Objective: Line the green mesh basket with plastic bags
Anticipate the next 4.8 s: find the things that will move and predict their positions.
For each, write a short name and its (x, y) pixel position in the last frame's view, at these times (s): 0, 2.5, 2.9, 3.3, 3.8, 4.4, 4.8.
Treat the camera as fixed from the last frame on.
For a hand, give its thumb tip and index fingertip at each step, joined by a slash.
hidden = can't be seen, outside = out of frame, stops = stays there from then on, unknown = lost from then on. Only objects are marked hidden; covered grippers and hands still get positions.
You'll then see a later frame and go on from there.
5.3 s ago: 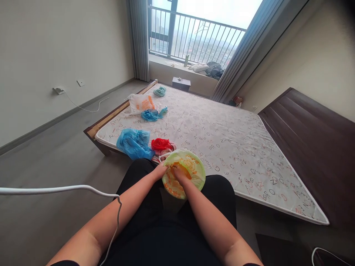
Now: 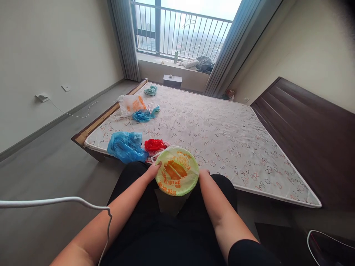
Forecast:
green mesh basket: (177, 172) hidden (176, 168) (167, 156) (171, 158) (174, 154) (174, 154)
white plastic bag with orange print: (176, 171) hidden (175, 168) (167, 154) (170, 156) (174, 152) (174, 152)
red plastic bag: (155, 146) (169, 144) (174, 167) (168, 158) (171, 159) (172, 155) (172, 156)

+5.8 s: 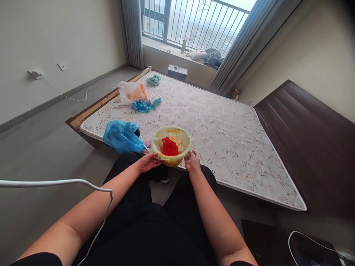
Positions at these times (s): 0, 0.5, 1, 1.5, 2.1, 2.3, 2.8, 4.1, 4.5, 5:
left hand: (159, 154)/(161, 154) (162, 159)/(164, 159) (161, 158)/(164, 158) (162, 159)/(163, 160) (163, 160)/(163, 163) (161, 156)/(163, 158) (150, 146)/(153, 150) (152, 147)/(153, 149) (153, 148)/(154, 147) (156, 150)/(155, 148)

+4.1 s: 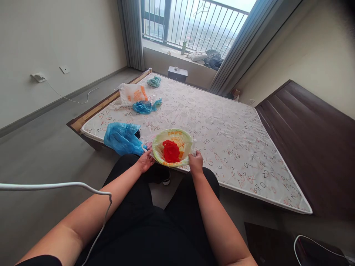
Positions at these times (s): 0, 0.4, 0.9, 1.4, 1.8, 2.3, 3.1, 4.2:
green mesh basket: (172, 148) (172, 148) (173, 150) (175, 159) (172, 162) (171, 165) (165, 176) (167, 173)
white plastic bag with orange print: (173, 147) (173, 148) (174, 150) (174, 160) (171, 163) (171, 165) (165, 175) (166, 173)
red plastic bag: (171, 151) (170, 152) (171, 153) (169, 158) (169, 161) (167, 164) (160, 174) (164, 172)
left hand: (152, 149)/(153, 150) (153, 150)/(155, 149) (157, 152)/(156, 150) (143, 144)/(152, 147) (156, 151)/(154, 152) (157, 157)/(155, 155) (153, 149)/(156, 153) (155, 150)/(156, 152)
right hand: (189, 153)/(190, 153) (189, 154)/(190, 153) (188, 153)/(190, 152) (192, 156)/(193, 154) (190, 157)/(190, 154) (189, 158)/(188, 155) (182, 163)/(178, 160) (183, 161)/(180, 158)

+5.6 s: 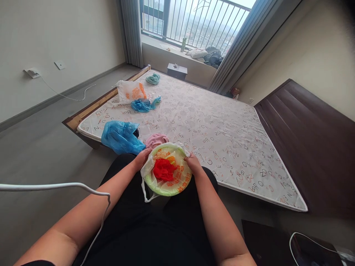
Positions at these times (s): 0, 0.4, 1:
green mesh basket: (168, 170) (171, 157) (176, 150)
white plastic bag with orange print: (167, 170) (171, 157) (175, 149)
red plastic bag: (164, 169) (167, 159) (171, 153)
right hand: (184, 159)/(182, 154) (189, 153)/(189, 149) (194, 151)/(197, 148)

